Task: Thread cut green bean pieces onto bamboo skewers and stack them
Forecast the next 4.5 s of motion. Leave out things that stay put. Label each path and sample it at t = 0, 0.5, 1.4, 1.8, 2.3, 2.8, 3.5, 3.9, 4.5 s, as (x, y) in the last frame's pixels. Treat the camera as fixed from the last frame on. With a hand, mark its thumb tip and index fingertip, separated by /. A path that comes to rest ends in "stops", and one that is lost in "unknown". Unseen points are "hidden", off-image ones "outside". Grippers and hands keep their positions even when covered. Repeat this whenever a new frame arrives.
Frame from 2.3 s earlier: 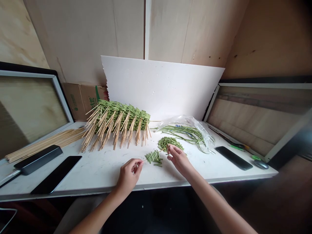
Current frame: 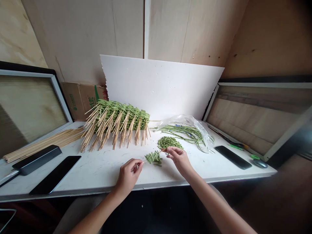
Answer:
cut green bean piece: hidden hidden hidden (159, 159) (162, 149) (165, 150) (163, 151) stops
right hand: (168, 149)/(166, 149) (167, 149)/(166, 150) (163, 151)/(160, 151) (161, 157)/(159, 160) (166, 149)/(164, 148) (170, 147)/(166, 150) (169, 147)/(165, 149) stops

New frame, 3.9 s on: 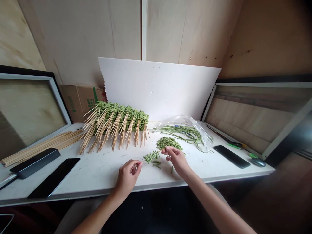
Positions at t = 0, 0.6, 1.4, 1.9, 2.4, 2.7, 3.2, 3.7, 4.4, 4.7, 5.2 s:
cut green bean piece: (172, 170) (172, 170) (172, 170) (172, 170) (166, 155) (166, 151) (166, 151) (163, 153) stops
right hand: (168, 147)/(164, 151) (166, 148)/(163, 151) (161, 153)/(160, 156) (169, 163)/(168, 161) (167, 156)/(166, 156) (171, 148)/(168, 150) (168, 151)/(166, 151) stops

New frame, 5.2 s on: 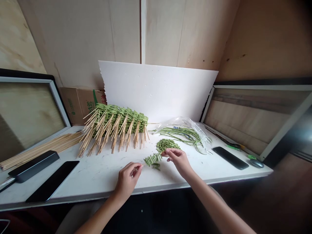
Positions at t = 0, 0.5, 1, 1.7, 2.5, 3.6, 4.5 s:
cut green bean piece: hidden hidden hidden hidden (158, 161) (162, 154) (162, 155)
right hand: (167, 150)/(165, 151) (166, 151)/(163, 153) (165, 152)/(162, 154) (162, 155)/(159, 156) (157, 159)/(157, 158) (168, 151)/(164, 152) (167, 151)/(166, 152)

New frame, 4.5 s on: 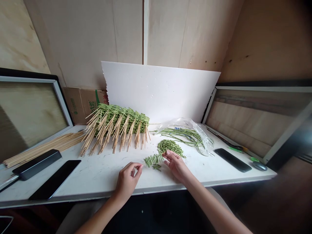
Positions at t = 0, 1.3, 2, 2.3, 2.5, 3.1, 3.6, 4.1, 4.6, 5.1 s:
cut green bean piece: hidden hidden hidden (156, 166) (156, 165) (166, 154) stops
right hand: (168, 152)/(167, 153) (167, 153)/(165, 153) (163, 155)/(162, 156) (161, 158)/(160, 157) (158, 167)/(158, 166) (167, 153)/(166, 152) stops

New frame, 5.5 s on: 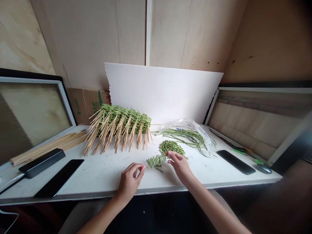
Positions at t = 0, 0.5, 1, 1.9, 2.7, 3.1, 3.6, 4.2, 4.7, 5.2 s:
right hand: (169, 152)/(167, 153) (168, 154)/(166, 154) (167, 154)/(164, 153) (166, 154)/(165, 155) (170, 152)/(167, 153) (170, 152)/(168, 154) (169, 153)/(167, 155) (169, 153)/(169, 157) (167, 153)/(165, 157) (157, 164)/(159, 168)

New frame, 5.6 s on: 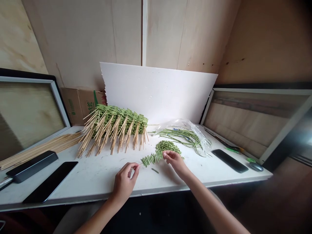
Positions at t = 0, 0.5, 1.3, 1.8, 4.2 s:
bamboo skewer with green bean pieces: (151, 159) (151, 160) (152, 160) (152, 160) (107, 109)
left hand: (137, 167)/(138, 167) (138, 167)/(138, 168) (138, 167)/(138, 168) (138, 168)/(139, 169) (116, 115)/(113, 113)
right hand: (163, 153)/(162, 156) (166, 153)/(163, 154) (165, 152)/(163, 155) (164, 153)/(162, 156) (173, 162)/(169, 160)

